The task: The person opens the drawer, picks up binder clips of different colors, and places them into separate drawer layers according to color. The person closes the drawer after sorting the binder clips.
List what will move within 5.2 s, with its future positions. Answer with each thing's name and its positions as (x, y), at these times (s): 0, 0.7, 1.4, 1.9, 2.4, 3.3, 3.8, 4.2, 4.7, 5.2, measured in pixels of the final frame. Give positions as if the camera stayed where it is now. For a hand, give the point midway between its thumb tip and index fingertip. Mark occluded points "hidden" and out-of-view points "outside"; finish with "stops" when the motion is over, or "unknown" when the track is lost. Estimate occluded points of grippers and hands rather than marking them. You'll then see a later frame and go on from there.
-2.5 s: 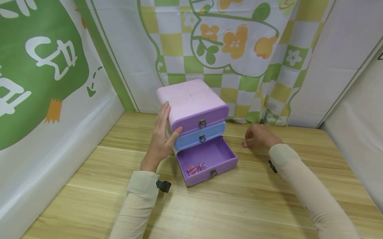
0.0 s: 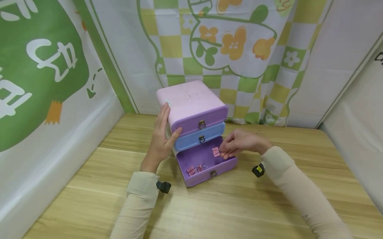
small pink binder clip: (216, 152) (207, 164) stops
right hand: (215, 150) (205, 160) (215, 150) (237, 130) (260, 124) (261, 136) (259, 136) (257, 131) (252, 131) (249, 131)

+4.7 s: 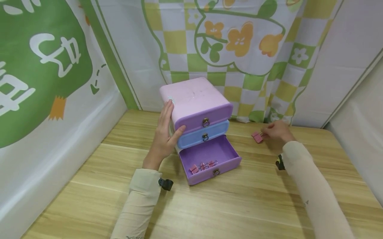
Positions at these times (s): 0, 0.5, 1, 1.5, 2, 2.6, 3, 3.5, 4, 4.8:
large pink binder clip: (258, 137) (253, 137) (247, 133) (236, 137) (222, 145) (213, 156) (210, 154) stops
purple drawer with metal ring pull: (210, 161) (210, 161) (210, 161) (210, 161) (210, 161) (210, 161) (210, 161) (210, 161) (210, 161) (205, 153)
right hand: (256, 130) (253, 130) (248, 127) (237, 131) (224, 138) (215, 147) (220, 143) (220, 165) (211, 177) (202, 159)

